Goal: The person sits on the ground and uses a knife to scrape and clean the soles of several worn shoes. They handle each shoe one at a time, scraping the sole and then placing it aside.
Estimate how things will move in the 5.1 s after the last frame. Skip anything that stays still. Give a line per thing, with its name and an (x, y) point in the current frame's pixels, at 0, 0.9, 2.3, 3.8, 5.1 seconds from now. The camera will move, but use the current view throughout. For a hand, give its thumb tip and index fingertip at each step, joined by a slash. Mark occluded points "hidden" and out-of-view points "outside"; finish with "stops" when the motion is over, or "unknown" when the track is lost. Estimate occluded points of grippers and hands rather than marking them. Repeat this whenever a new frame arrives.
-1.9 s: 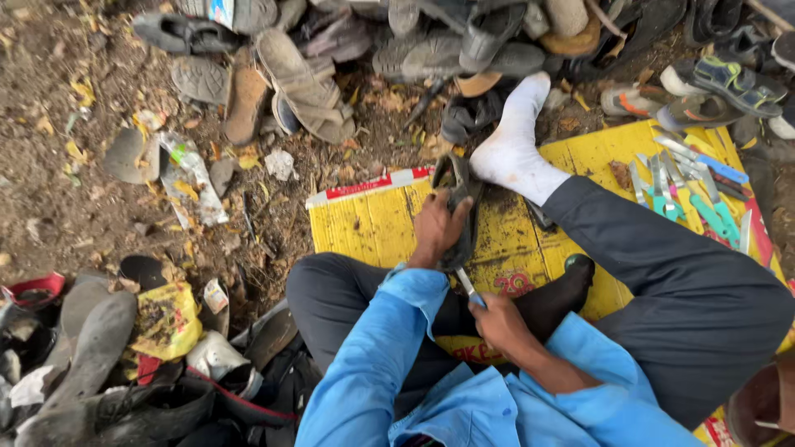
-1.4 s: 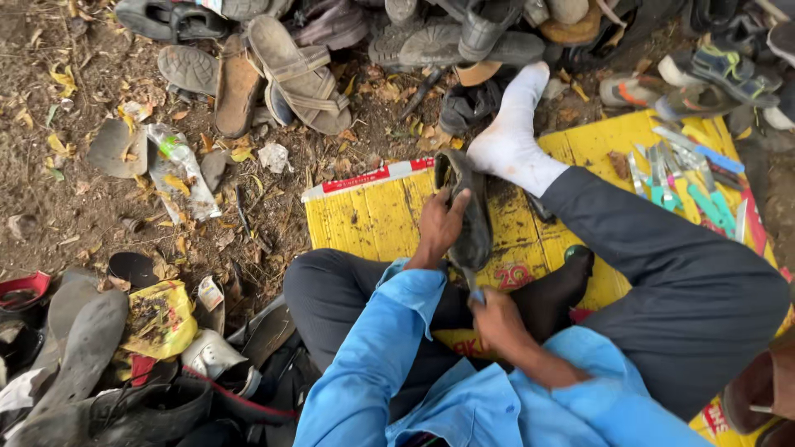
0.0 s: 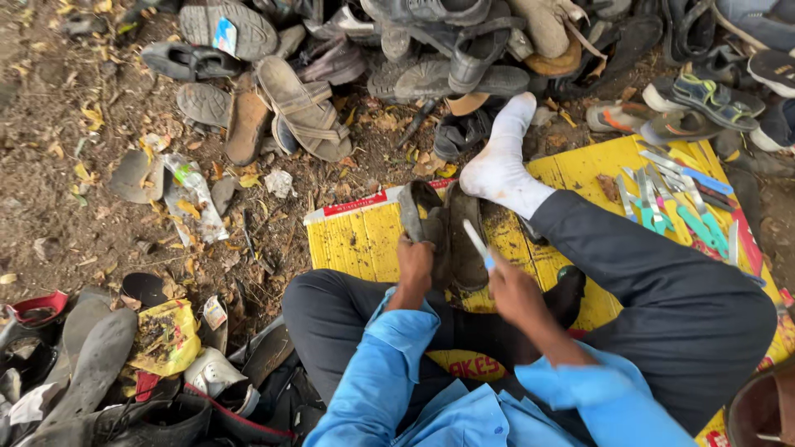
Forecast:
knife with blue handle: (481, 248) (447, 227) (485, 260) (484, 246) (464, 260)
left hand: (430, 243)/(414, 229) (433, 248)/(418, 253) (451, 235)/(425, 227) (443, 259)/(416, 261) (268, 143)/(262, 149)
right hand: (488, 274)/(487, 253) (459, 245)/(452, 231) (498, 273)/(494, 259) (469, 272)/(482, 278) (456, 276)/(463, 284)

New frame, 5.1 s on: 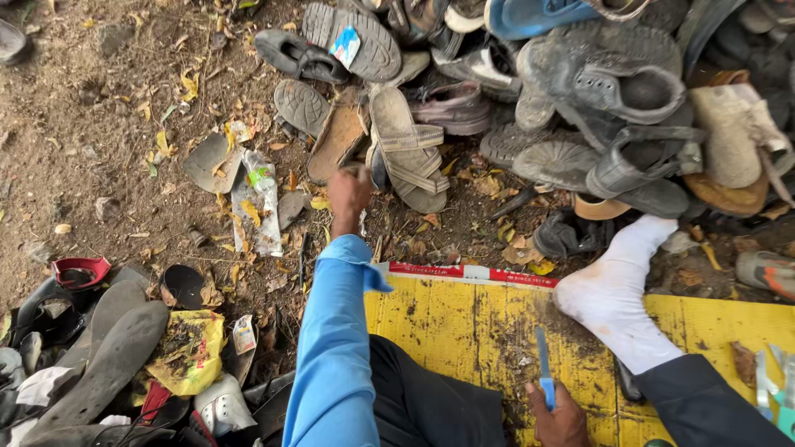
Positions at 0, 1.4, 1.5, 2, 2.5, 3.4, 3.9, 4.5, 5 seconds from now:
knife with blue handle: (545, 370) (536, 365) (533, 361) (537, 359) (540, 361) (577, 392) (565, 381) (552, 370) (546, 373)
tan strapped sandal: (409, 150) (409, 150) (409, 150) (458, 195) (459, 238) stops
small blue-grey shoe: (376, 165) (376, 165) (376, 165) (418, 199) (433, 305) (545, 334) (549, 334) (549, 330) (550, 338)
left hand: (369, 167)/(359, 170) (248, 151)/(244, 155) (339, 168)/(324, 167) (407, 218)/(405, 212) (460, 323)/(466, 319) (521, 355)/(525, 340) (527, 360)/(530, 349) (524, 364)/(529, 355) (532, 357)/(530, 347)
right hand: (531, 386)/(535, 395) (523, 383)/(529, 386) (522, 382)/(527, 386) (523, 377)/(529, 389) (525, 379)/(534, 395) (575, 414)/(582, 393) (565, 384)/(569, 381) (554, 401)/(558, 378) (543, 382)/(547, 381)

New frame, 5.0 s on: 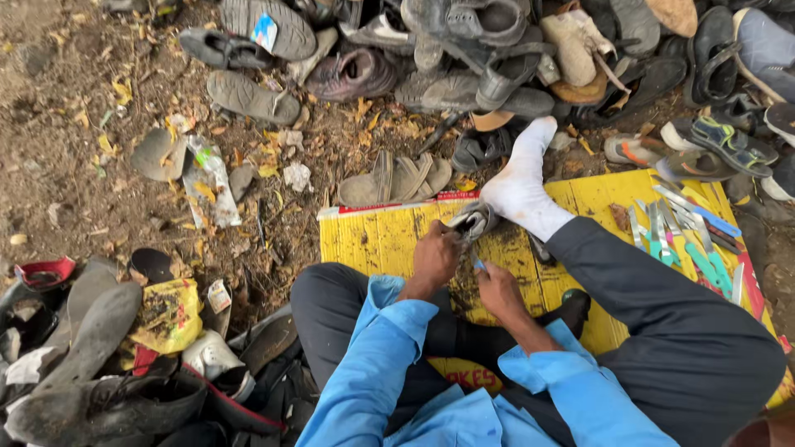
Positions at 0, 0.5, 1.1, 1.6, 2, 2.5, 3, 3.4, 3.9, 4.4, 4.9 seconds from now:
knife with blue handle: (479, 264) (476, 286) (485, 274) (480, 268) (505, 282) (506, 263) (493, 258) (491, 258) (491, 255) (497, 238) (493, 249)
small blue-grey shoe: (470, 225) (479, 231) (496, 233) (499, 233) (480, 245) (492, 224) (490, 220) (484, 215) (482, 208) (478, 211) (485, 216)
left hand: (460, 246)/(459, 240) (476, 250)/(468, 243) (503, 256)/(497, 247) (495, 248)/(499, 239) (494, 265)/(494, 261) (504, 226)/(500, 215) (495, 212)/(487, 203) (486, 204)/(482, 206) (486, 198)/(481, 200) (489, 223)/(485, 212) (486, 221)/(482, 216)
right hand: (478, 271)/(483, 272) (476, 296)/(479, 289) (477, 281)/(471, 287) (471, 270)/(467, 273) (503, 293)/(497, 291) (508, 272)/(510, 277) (492, 265)/(495, 271) (491, 266)/(495, 268) (494, 267)/(498, 269) (496, 250)/(501, 252) (492, 256)/(494, 264)

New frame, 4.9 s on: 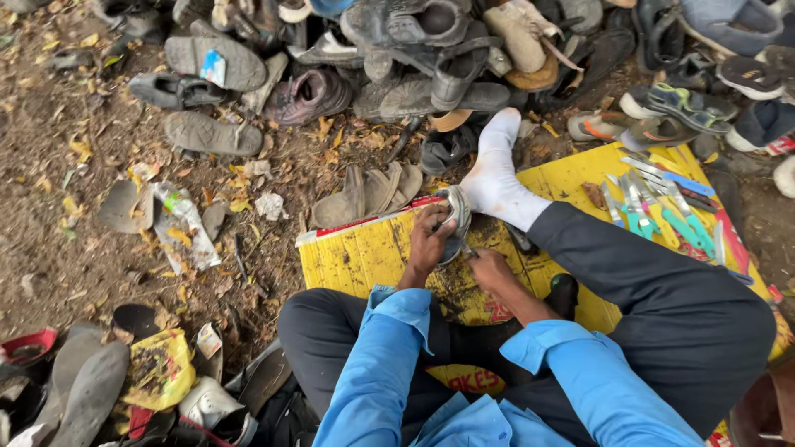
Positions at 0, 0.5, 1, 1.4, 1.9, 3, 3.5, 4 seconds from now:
knife with blue handle: (468, 251) (464, 284) (471, 284) (480, 239) (446, 219) (473, 268) (479, 290) (498, 308)
small blue-grey shoe: (452, 221) (460, 225) (467, 241) (463, 242) (450, 246) (461, 254) (463, 242) (463, 242)
left hand: (454, 225)/(451, 221) (458, 219)/(461, 213) (451, 220)/(456, 219) (425, 245)/(407, 227) (443, 232)/(435, 236) (447, 255)/(439, 258) (444, 277)/(437, 278) (411, 280)/(408, 283)
right hand: (467, 258)/(472, 265) (459, 292)/(458, 287) (466, 288)/(467, 288) (490, 260)/(489, 239) (463, 237)/(456, 225) (482, 280)/(473, 265) (495, 308)/(483, 291) (510, 310)/(496, 293)

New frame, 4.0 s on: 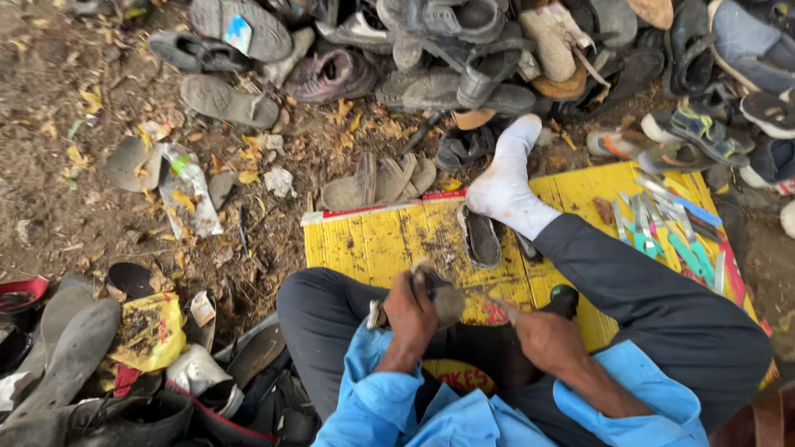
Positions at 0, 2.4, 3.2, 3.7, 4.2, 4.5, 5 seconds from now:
knife with blue handle: (504, 307) (481, 255) (458, 252) (475, 236) (481, 241) (466, 241) (471, 257)
tan strapped sandal: (379, 184) (379, 184) (373, 183) (396, 200) (440, 217) (445, 214) (448, 219)
left hand: (422, 269)/(418, 271) (425, 260)/(419, 273) (368, 187)/(353, 183) (407, 227)/(397, 233) (453, 227)/(444, 225) stops
right hand: (516, 310)/(504, 292) (464, 286)/(476, 284) (455, 266)/(457, 277) (470, 253)/(469, 265) (488, 260)/(485, 260) (474, 253)/(476, 266) (482, 268)/(485, 280)

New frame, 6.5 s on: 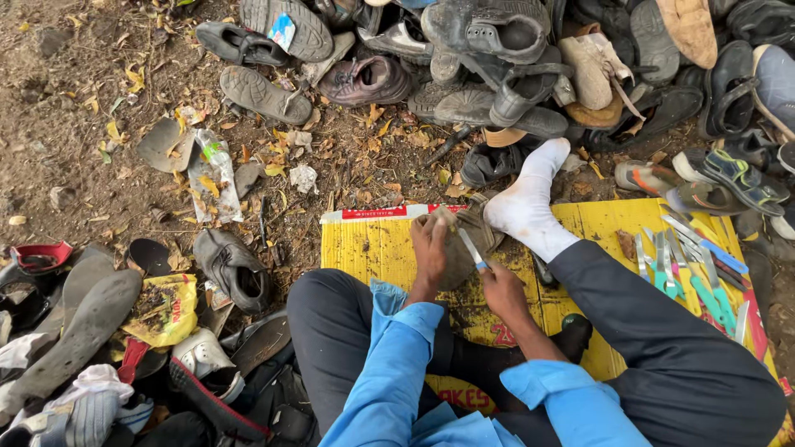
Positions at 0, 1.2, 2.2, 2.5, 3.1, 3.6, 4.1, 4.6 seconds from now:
knife with blue handle: (475, 253) (458, 241) (509, 253) (529, 248) (535, 245) (527, 247) (494, 247) (493, 257)
tan strapped sandal: (460, 246) (460, 235) (463, 247) (482, 226) (417, 210) (474, 240) stops
left hand: (447, 223)/(439, 214) (438, 224)/(437, 222) (249, 269)/(259, 242) (478, 266)/(460, 215) (464, 240)/(436, 212) (487, 276)/(488, 262) (486, 267)/(476, 256) (481, 267)/(474, 258)
right hand: (483, 269)/(483, 262) (459, 249)/(464, 254) (509, 274)/(504, 273) (529, 274)/(522, 274) (534, 270)/(526, 266) (528, 271)/(519, 271) (503, 262)/(502, 267) (505, 273)/(502, 277)

